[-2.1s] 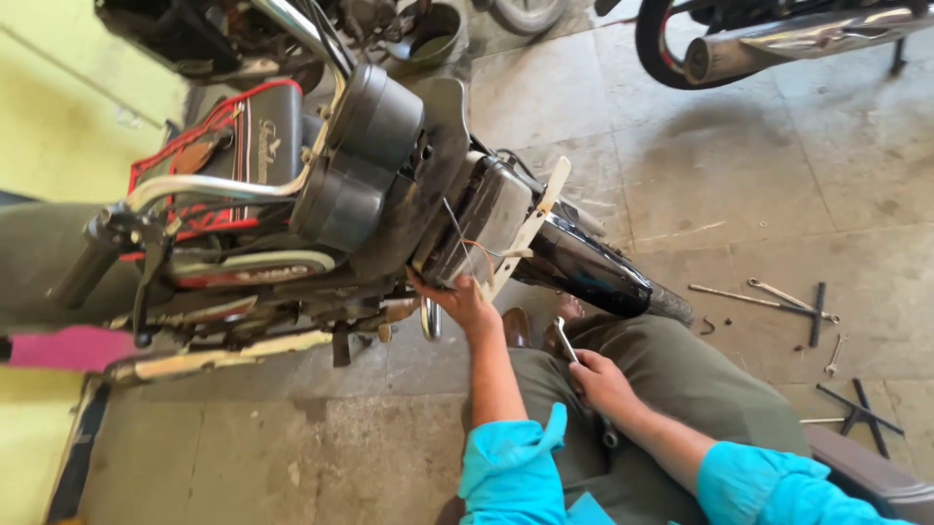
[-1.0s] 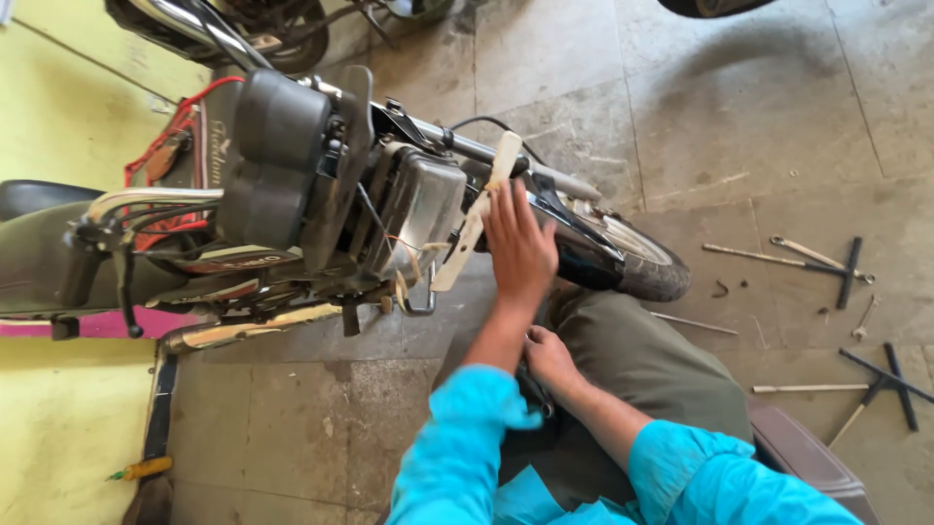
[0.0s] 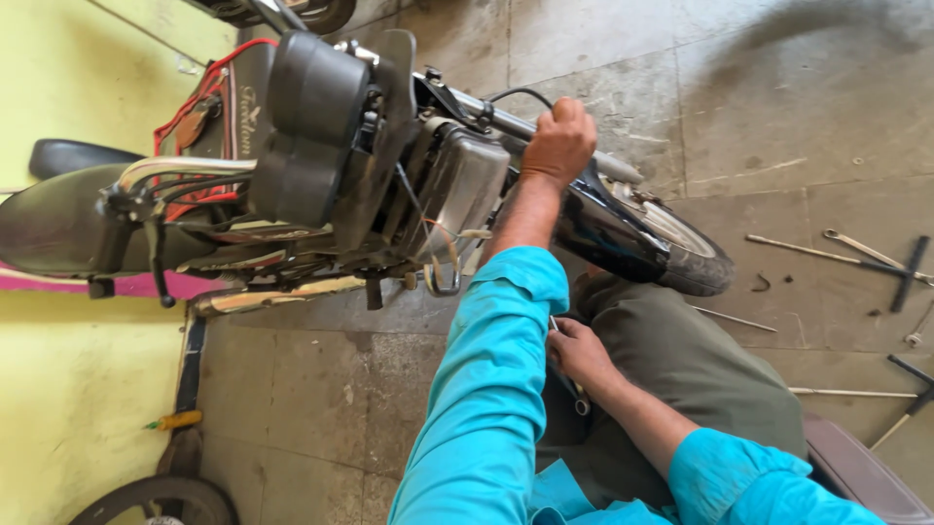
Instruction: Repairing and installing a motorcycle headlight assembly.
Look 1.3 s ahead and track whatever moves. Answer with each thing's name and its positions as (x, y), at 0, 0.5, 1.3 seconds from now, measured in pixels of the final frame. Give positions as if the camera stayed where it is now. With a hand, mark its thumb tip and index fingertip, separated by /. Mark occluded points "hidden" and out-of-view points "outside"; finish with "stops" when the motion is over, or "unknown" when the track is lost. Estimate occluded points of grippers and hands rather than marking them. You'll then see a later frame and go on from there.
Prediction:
silver wrench: (568, 367) (565, 363) (569, 447)
left hand: (579, 128)/(570, 129) (612, 202)/(592, 152) (502, 402)/(485, 366)
right hand: (546, 330)/(537, 329) (547, 332)/(542, 334) (584, 473)/(592, 466)

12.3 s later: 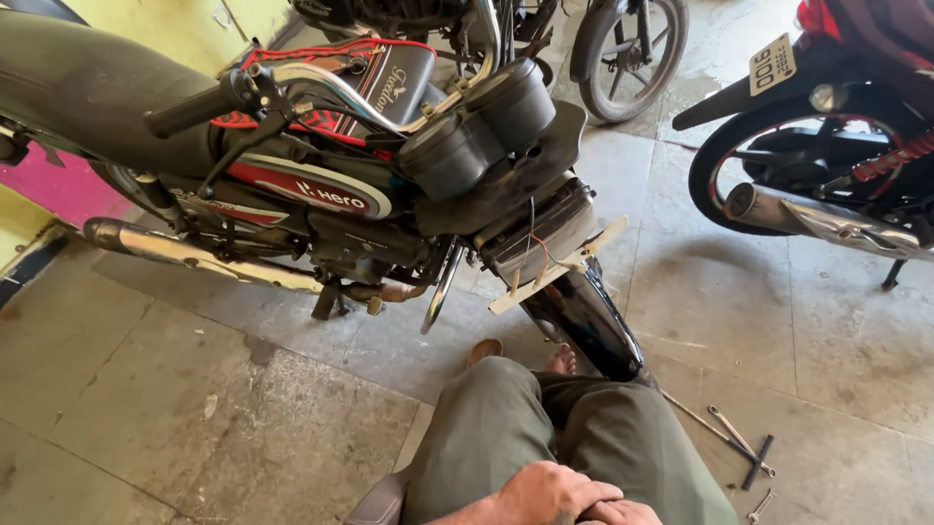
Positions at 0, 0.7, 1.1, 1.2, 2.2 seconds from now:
left hand: (595, 509)/(616, 490) outside/(619, 488) (622, 523)/(615, 483) (621, 521)/(613, 481) (613, 513)/(608, 478)
right hand: (596, 522)/(591, 516) outside/(603, 515) outside/(605, 521) outside/(604, 519) outside/(594, 505)

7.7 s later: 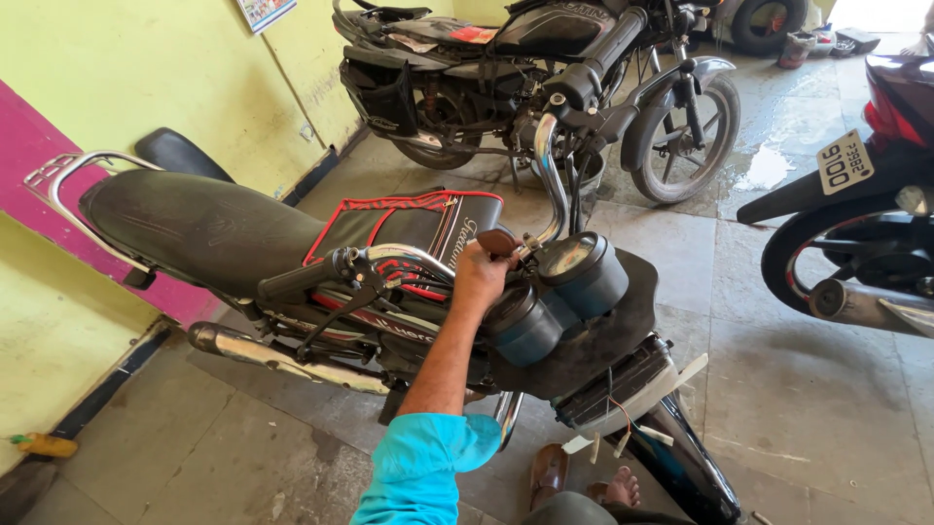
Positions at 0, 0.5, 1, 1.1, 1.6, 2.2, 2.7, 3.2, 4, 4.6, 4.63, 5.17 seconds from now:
key with brown leather fob: (501, 244) (520, 253) (524, 256) (522, 255) (519, 247) (524, 236) stops
left hand: (517, 256)/(518, 242) (526, 259)/(519, 253) (532, 257)/(493, 255) (534, 262)/(501, 263) (516, 252)/(505, 250) (372, 225)/(346, 209) (372, 219)/(346, 211) (374, 222)/(347, 213) (372, 217)/(345, 215) (367, 218)/(343, 205) stops

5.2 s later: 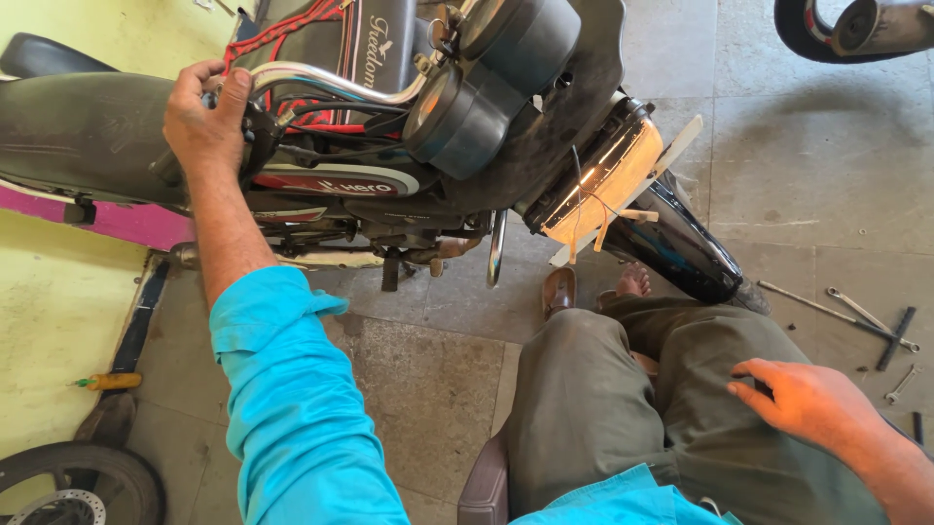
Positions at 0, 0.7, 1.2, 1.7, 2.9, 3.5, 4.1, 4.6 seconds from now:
right hand: (736, 392)/(741, 374) (734, 393)/(736, 372) (736, 394)/(737, 369) (735, 391)/(742, 373) (745, 392)/(750, 371) (752, 387)/(756, 363) (749, 386)/(753, 363) (755, 393)/(759, 366)

